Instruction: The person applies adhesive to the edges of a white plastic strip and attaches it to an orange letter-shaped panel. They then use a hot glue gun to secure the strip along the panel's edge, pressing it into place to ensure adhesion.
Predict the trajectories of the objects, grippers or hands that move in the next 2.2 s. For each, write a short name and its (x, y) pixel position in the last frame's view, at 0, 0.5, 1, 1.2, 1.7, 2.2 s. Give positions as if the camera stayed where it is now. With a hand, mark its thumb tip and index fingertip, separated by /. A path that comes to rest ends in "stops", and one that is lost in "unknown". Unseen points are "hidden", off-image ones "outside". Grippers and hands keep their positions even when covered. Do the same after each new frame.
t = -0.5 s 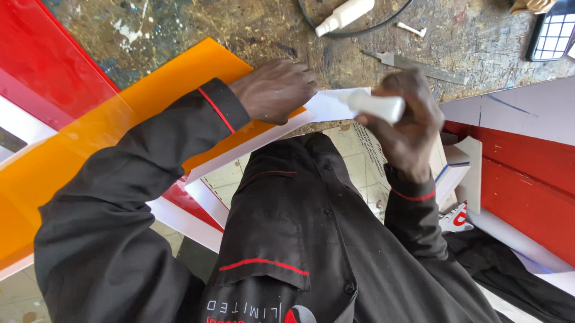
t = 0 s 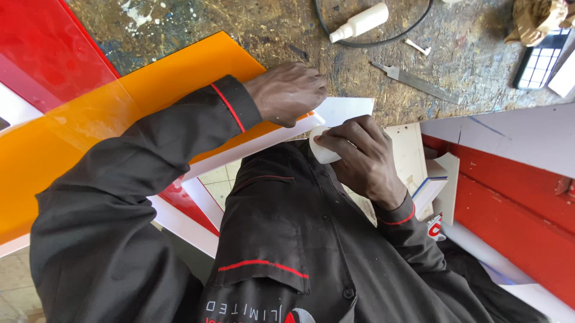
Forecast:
small white glue bottle: (324, 144) (312, 131) (299, 130) (298, 129) (284, 121) (293, 123)
left hand: (300, 105)/(306, 102) (300, 104)/(303, 104) (298, 111)/(276, 98) (311, 100)/(273, 98) (302, 88)/(278, 84) (306, 95)/(269, 82)
right hand: (335, 142)/(320, 141) (324, 131)/(308, 134) (313, 121)/(300, 127) (310, 120)/(298, 124) (289, 109)/(274, 112) (303, 113)/(289, 121)

